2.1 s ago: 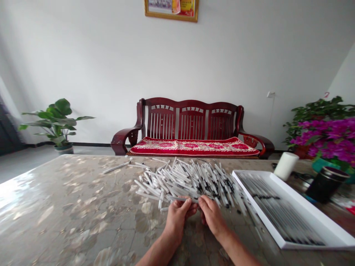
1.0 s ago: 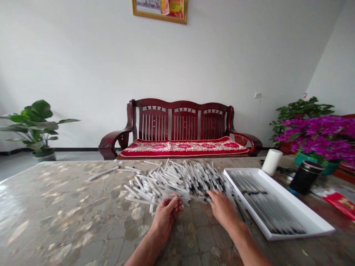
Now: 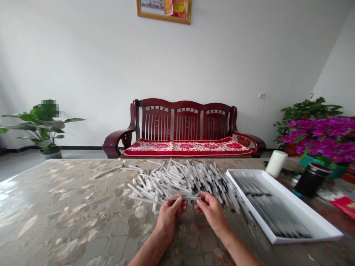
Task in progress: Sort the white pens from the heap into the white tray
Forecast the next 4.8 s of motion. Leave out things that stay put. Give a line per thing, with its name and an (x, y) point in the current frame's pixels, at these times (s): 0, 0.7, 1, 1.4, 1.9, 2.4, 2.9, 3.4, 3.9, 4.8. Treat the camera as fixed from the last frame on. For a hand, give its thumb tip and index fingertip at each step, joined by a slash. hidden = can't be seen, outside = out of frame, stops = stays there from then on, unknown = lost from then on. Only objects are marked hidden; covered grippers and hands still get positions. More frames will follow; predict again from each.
white pen: (182, 198) (185, 200) (185, 201) (209, 189) (257, 174) hidden hidden hidden hidden hidden
white pen: hidden hidden hidden hidden hidden hidden hidden hidden (202, 200) (174, 198)
left hand: (185, 197)/(181, 197) (190, 202)/(186, 201) (191, 205)/(187, 199) (195, 210)/(190, 205) (195, 210)/(192, 208) (191, 208)/(191, 209) (191, 210)/(192, 210) (192, 210)/(193, 209) (194, 206)/(194, 208) (183, 196)/(182, 202)
right hand: (195, 199)/(195, 197) (195, 199)/(197, 200) (196, 198)/(194, 198) (217, 182)/(217, 183) (250, 170)/(251, 172) (247, 177)/(247, 178) (230, 180)/(227, 181) (220, 201)/(219, 199) (209, 215)/(208, 216) (220, 201)/(219, 202)

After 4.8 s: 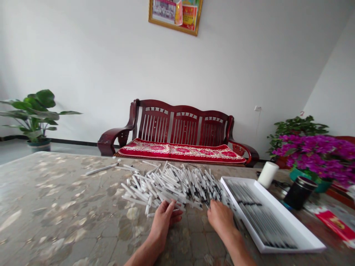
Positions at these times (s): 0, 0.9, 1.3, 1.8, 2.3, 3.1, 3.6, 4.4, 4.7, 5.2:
white pen: (168, 202) (165, 200) (163, 200) (163, 200) (164, 201) (167, 197) (177, 203) stops
thin black pen refill: hidden (214, 211) (190, 215) (188, 219) (189, 219) (189, 203) hidden hidden hidden hidden
left hand: (178, 199)/(176, 206) (170, 197)/(168, 202) (165, 198)/(164, 201) (165, 197)/(165, 200) (169, 195)/(167, 201) (171, 194)/(166, 200) (178, 203)/(175, 206) (179, 201)/(175, 202) stops
right hand: (213, 208)/(211, 208) (220, 220)/(216, 222) (203, 228)/(199, 232) (202, 229)/(197, 234) (202, 230)/(198, 234) (200, 207)/(199, 207) (193, 207)/(192, 207) (199, 208)/(198, 208) (188, 207)/(189, 208) (189, 206)/(189, 206)

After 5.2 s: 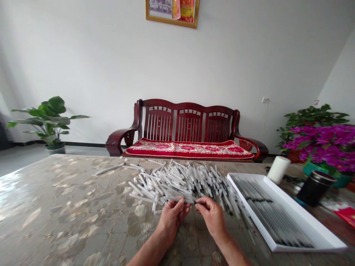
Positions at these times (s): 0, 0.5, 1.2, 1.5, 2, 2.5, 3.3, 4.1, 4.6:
left hand: (186, 199)/(182, 200) (188, 199)/(183, 200) (188, 199)/(183, 201) (189, 200)/(184, 202) (189, 201)/(185, 203) (193, 204)/(188, 205) (185, 196)/(181, 199) stops
right hand: (195, 203)/(195, 203) (195, 203)/(194, 201) (197, 199)/(194, 206) (197, 199)/(196, 211) (195, 200)/(195, 210) (199, 198)/(197, 212) (220, 202)/(221, 204) (201, 202)/(196, 201) (201, 202)/(194, 201)

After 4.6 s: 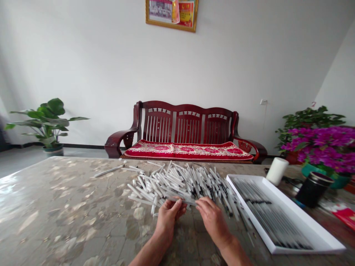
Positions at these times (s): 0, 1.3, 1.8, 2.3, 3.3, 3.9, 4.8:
white pen: (183, 200) (227, 191) hidden hidden hidden hidden hidden
left hand: (183, 200)/(179, 200) (190, 208)/(185, 202) (183, 203)/(179, 200) (182, 201)/(178, 199) (185, 207)/(185, 205) (175, 199)/(178, 198) (179, 205)/(182, 204)
right hand: (200, 204)/(193, 203) (225, 182)/(225, 191) (255, 180)/(255, 185) (253, 183)/(251, 187) (202, 204)/(200, 205) (216, 198)/(214, 197) (227, 207)/(222, 206)

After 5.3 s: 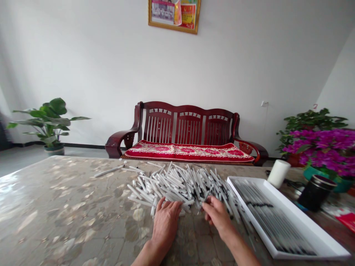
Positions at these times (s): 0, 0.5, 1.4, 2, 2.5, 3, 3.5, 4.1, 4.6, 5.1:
thin pen refill: (203, 204) (198, 200) (196, 201) hidden hidden hidden hidden hidden hidden hidden
left hand: (180, 207)/(184, 208) (181, 208)/(185, 211) (184, 210)/(188, 202) (181, 199)/(180, 206) (180, 201)/(178, 205) (182, 201)/(179, 203) (184, 200)/(180, 203) stops
right hand: (202, 203)/(204, 205) (200, 198)/(199, 201) (197, 201)/(198, 201) (199, 204)/(197, 200) (229, 209)/(224, 209) (233, 208)/(228, 209) (194, 206)/(195, 205) (194, 205)/(194, 205) (194, 205)/(193, 205) (195, 201)/(194, 213)

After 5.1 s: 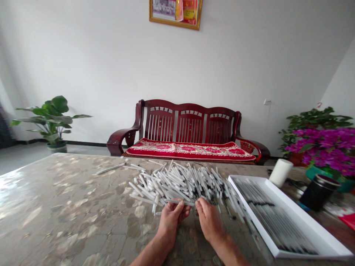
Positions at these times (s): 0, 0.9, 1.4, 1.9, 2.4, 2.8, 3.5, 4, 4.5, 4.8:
white pen: (182, 202) (181, 202) (182, 202) (184, 201) (192, 220) (179, 196) (180, 198) (182, 199) stops
left hand: (187, 200)/(182, 203) (186, 199)/(182, 204) (187, 200)/(183, 205) (190, 203)/(187, 204) (194, 209)/(194, 220) (185, 197)/(180, 199) (184, 197)/(179, 197) (185, 198)/(181, 199) stops
right hand: (196, 200)/(195, 211) (195, 200)/(194, 210) (193, 202)/(195, 212) (200, 197)/(199, 213) (208, 194)/(203, 197) (221, 199)/(217, 196) (201, 202)/(200, 197) (200, 199)/(202, 200) (198, 202)/(196, 200) (196, 201)/(195, 201)

